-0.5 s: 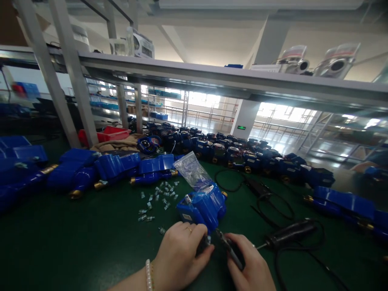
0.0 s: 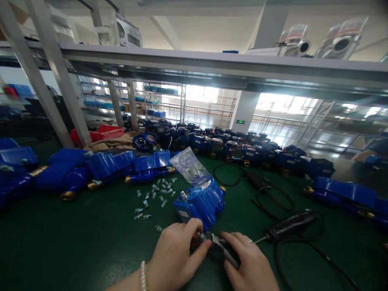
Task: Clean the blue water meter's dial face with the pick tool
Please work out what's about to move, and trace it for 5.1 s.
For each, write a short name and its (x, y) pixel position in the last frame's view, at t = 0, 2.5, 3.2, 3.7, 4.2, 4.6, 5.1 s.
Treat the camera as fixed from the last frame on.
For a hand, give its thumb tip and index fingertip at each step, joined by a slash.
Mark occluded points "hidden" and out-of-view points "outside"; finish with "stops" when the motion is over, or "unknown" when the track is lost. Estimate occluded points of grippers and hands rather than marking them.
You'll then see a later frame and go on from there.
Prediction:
blue water meter: (201, 205) (202, 212) (204, 209) (216, 215) stops
thin black pick tool: (266, 211) (266, 211) (260, 206) (262, 201) (227, 206) (224, 209) (221, 210)
left hand: (205, 243)/(202, 237) (179, 215)/(178, 209) (189, 211)/(186, 192) (202, 247)/(200, 194) (204, 252)/(202, 196) stops
right hand: (233, 260)/(220, 235) (207, 250)/(207, 222) (265, 215)/(263, 210) (254, 196)/(253, 198) (219, 208)/(222, 206) (211, 213)/(214, 220) (211, 211)/(214, 219)

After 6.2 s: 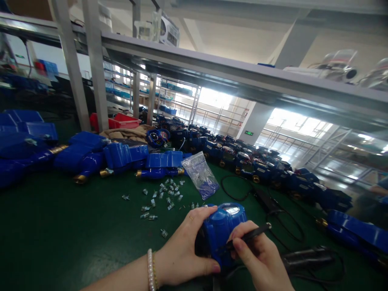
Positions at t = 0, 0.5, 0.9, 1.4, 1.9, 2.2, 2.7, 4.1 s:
thin black pick tool: (249, 236) (249, 239) (252, 232) (270, 211) (250, 194) (249, 191) (251, 195) (295, 218)
left hand: (214, 273)/(214, 210) (212, 270)/(216, 212) (209, 260)/(222, 234) (205, 233)/(214, 239) (193, 203)/(194, 206) (211, 223)/(205, 205) (212, 224)/(209, 213) (232, 217)/(232, 217)
right hand: (234, 239)/(233, 246) (234, 242)/(233, 248) (240, 231)/(238, 239) (257, 206)/(253, 207) (241, 190)/(242, 198) (240, 189)/(240, 197) (240, 196)/(241, 202) (256, 207)/(249, 210)

